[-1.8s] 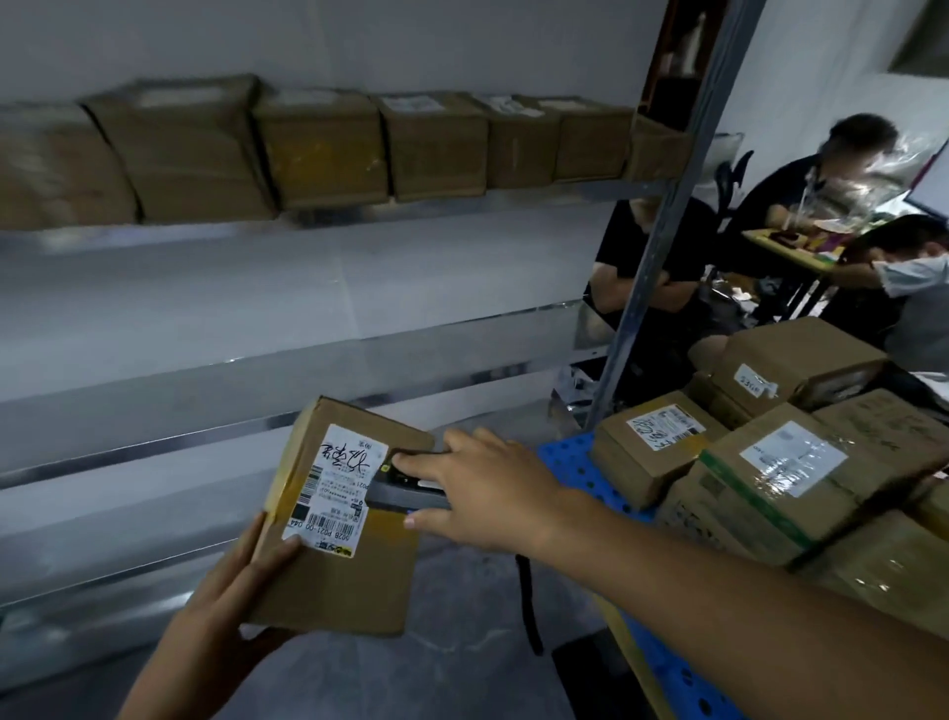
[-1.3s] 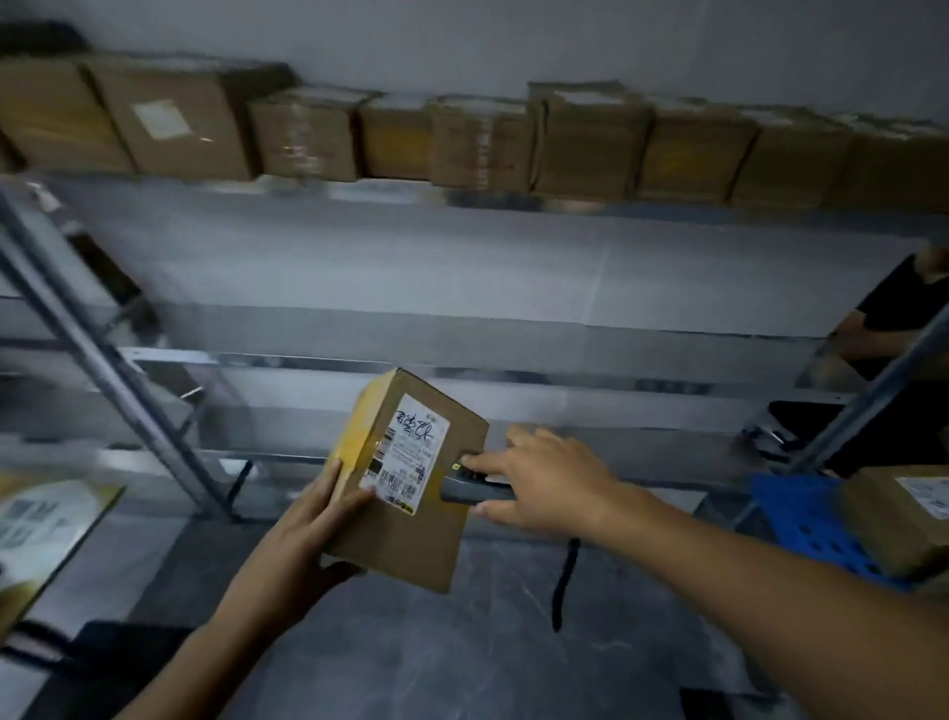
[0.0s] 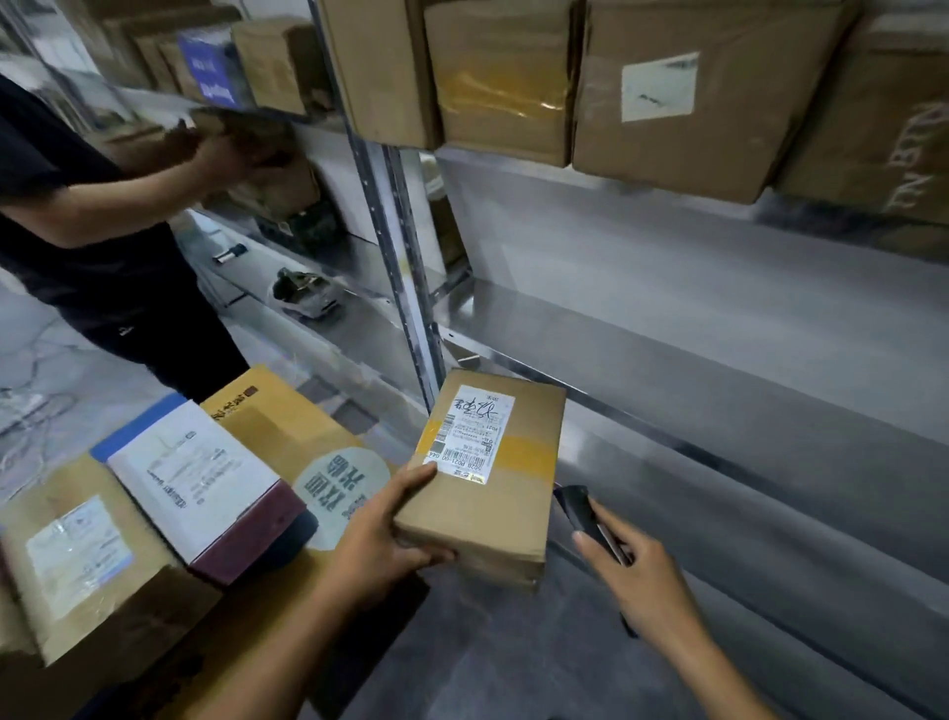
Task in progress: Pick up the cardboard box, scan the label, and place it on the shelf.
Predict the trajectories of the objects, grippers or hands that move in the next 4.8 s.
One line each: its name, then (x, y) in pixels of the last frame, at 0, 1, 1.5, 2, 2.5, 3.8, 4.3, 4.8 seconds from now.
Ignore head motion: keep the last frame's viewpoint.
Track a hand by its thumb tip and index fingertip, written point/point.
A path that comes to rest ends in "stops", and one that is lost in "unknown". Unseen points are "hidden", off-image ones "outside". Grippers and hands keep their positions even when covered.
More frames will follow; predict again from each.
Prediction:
black handheld barcode scanner: (589, 524) (511, 317) (509, 307) (528, 315) (845, 560) hidden hidden hidden
flat cardboard box with yellow tape: (486, 472) (469, 299) (485, 297) (478, 293) (467, 296) stops
left hand: (446, 561)/(434, 471) (441, 327)/(438, 290) (461, 328)/(445, 286) (460, 326)/(449, 283) (604, 418)/(600, 362) unknown
right hand: (573, 534)/(580, 494) (500, 317)/(508, 309) (504, 310)/(506, 297) (517, 316)/(527, 307) (819, 562)/(849, 537) unknown

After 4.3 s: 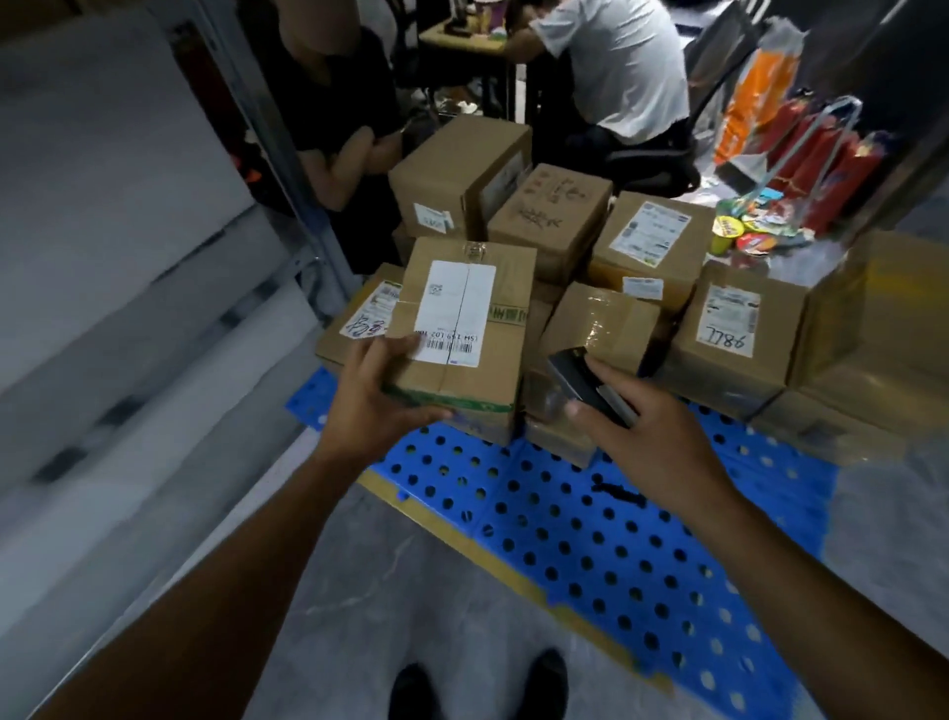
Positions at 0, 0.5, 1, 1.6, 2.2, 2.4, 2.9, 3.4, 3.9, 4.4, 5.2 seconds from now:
black handheld barcode scanner: (590, 386) (305, 580) outside outside outside outside outside outside outside outside (698, 488)
cardboard box with green tape: (463, 327) (166, 566) outside outside outside outside outside outside hidden hidden hidden
left hand: (451, 422)/(420, 342) (230, 665)/(139, 622) outside outside outside outside outside outside outside outside/(307, 697) (596, 428)/(628, 351)
right hand: (572, 402)/(587, 350) (296, 613)/(289, 535) outside outside outside outside outside outside outside outside (678, 498)/(719, 461)

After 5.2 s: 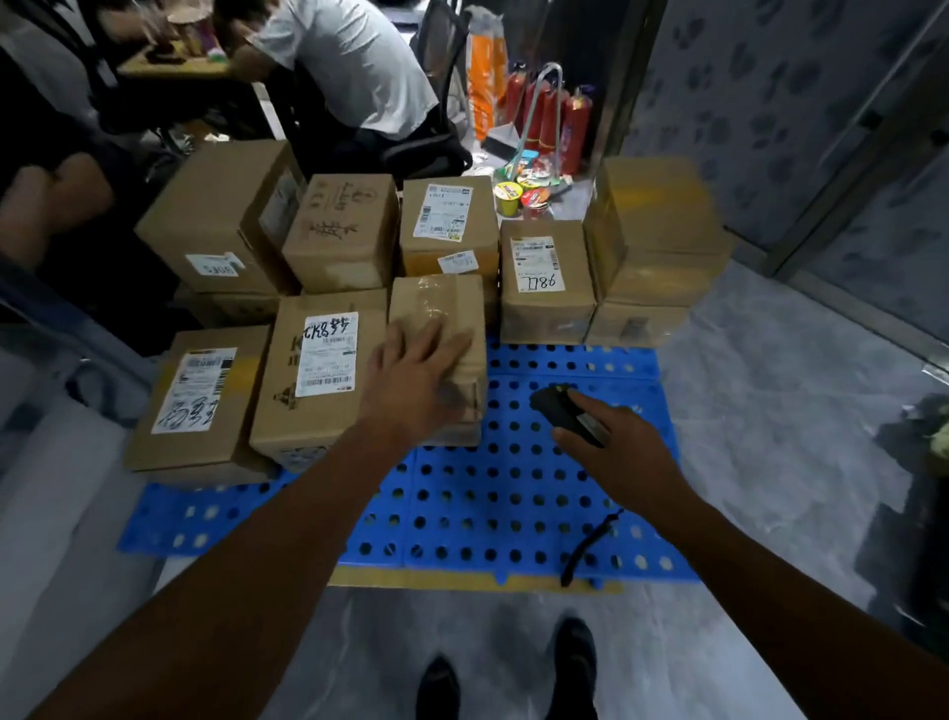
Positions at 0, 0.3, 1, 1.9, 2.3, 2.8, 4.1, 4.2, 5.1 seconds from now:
black handheld barcode scanner: (569, 416) (615, 399) (712, 459) (687, 460) (687, 461) (697, 447) (751, 520) (734, 521) hidden
narrow cardboard box with cream label: (439, 341) (451, 337) (605, 422) (607, 418) (595, 432) (612, 428) (610, 480) (625, 529) hidden
left hand: (469, 406)/(466, 324) (480, 400)/(475, 335) (648, 503)/(650, 416) (623, 491)/(625, 414) (606, 518)/(561, 439) (623, 507)/(582, 454) (629, 548)/(569, 471) (643, 587)/(577, 514) unknown
right hand: (558, 432)/(575, 385) (610, 415)/(614, 371) (707, 470)/(704, 437) (687, 473)/(674, 435) (686, 475)/(673, 432) (693, 462)/(687, 420) (753, 551)/(719, 478) (733, 550)/(709, 483) unknown

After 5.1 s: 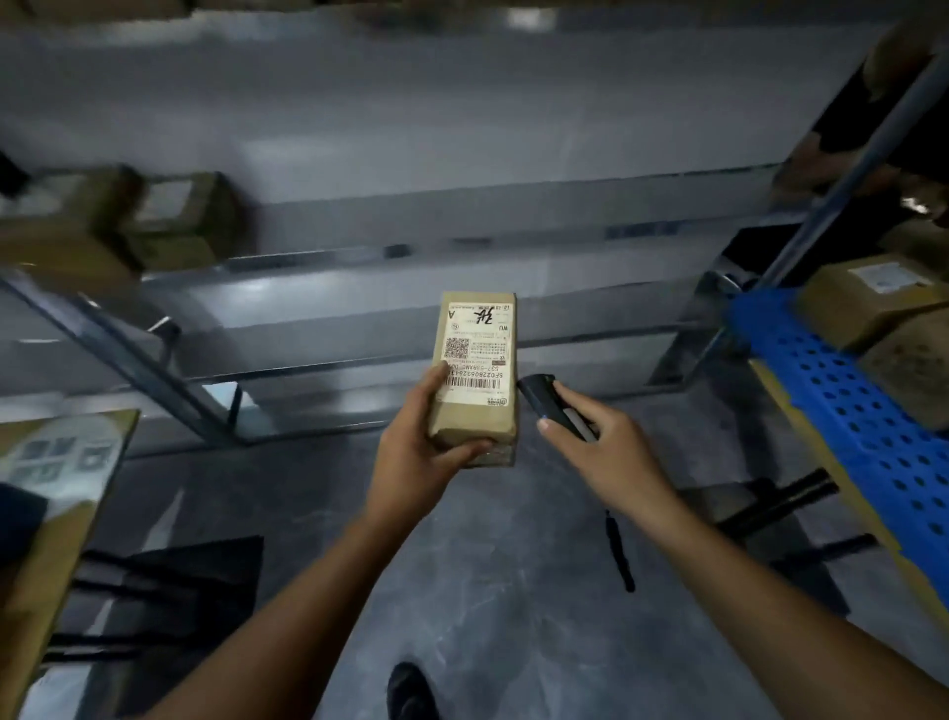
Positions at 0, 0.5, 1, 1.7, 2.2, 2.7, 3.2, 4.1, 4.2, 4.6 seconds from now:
black handheld barcode scanner: (556, 408) (323, 299) (298, 212) (280, 203) (354, 207) (644, 316) outside outside outside outside
narrow cardboard box with cream label: (476, 374) (265, 295) (256, 221) (237, 190) (241, 201) stops
left hand: (483, 450)/(448, 366) (276, 335)/(225, 277) (267, 244)/(232, 203) (276, 219)/(250, 189) (326, 221)/(321, 203) (585, 290)/(603, 267) (938, 445)/outside outside outside outside
right hand: (540, 421)/(555, 379) (305, 307)/(323, 282) (285, 213)/(293, 203) (272, 205)/(273, 197) (341, 205)/(359, 197) (623, 308)/(668, 306) outside outside outside outside

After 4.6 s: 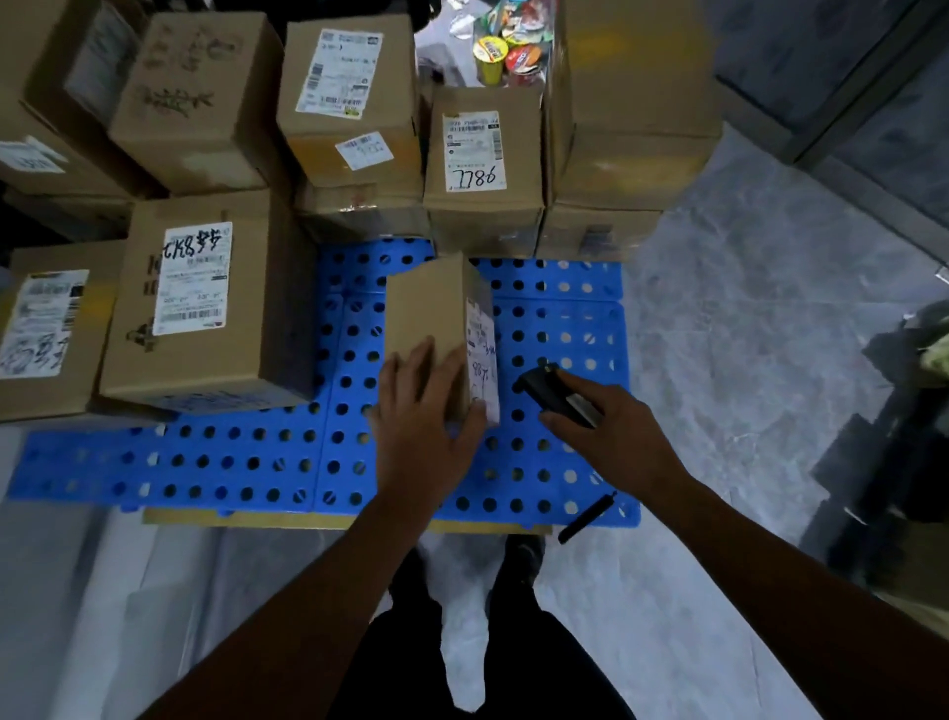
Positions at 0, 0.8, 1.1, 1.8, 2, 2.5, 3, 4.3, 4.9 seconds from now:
black handheld barcode scanner: (558, 396) (519, 359) (526, 378) (555, 404) (489, 453) outside outside hidden outside
narrow cardboard box with white label marked 8875: (440, 338) (425, 344) (426, 345) (435, 402) (374, 486) outside hidden hidden hidden
left hand: (477, 402)/(457, 354) (459, 426)/(406, 355) (454, 429)/(407, 351) (476, 470)/(412, 407) (447, 538)/(355, 491) outside outside unknown
right hand: (545, 416)/(562, 364) (513, 379)/(508, 317) (526, 403)/(505, 337) (547, 428)/(539, 372) (482, 480)/(469, 421) outside outside unknown

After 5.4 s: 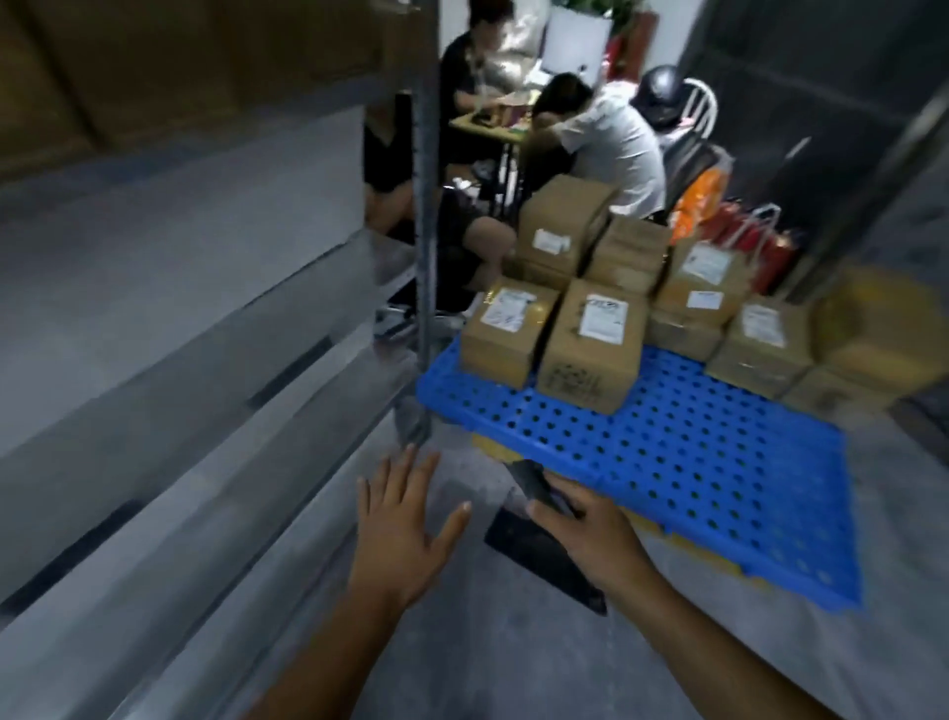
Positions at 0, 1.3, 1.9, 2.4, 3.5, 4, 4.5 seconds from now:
black handheld barcode scanner: (541, 490) (691, 370) (713, 353) (738, 364) (93, 615) outside outside
large cardboard box with white label marked CK8: (593, 343) (621, 342) (624, 341) (633, 365) outside outside outside
left hand: (464, 503)/(436, 454) (614, 398)/(599, 337) (614, 399)/(598, 340) (627, 429)/(596, 372) outside outside outside
right hand: (525, 499)/(541, 461) (688, 376)/(686, 349) (709, 368)/(701, 331) (732, 372)/(728, 353) (83, 638)/(71, 605) outside outside

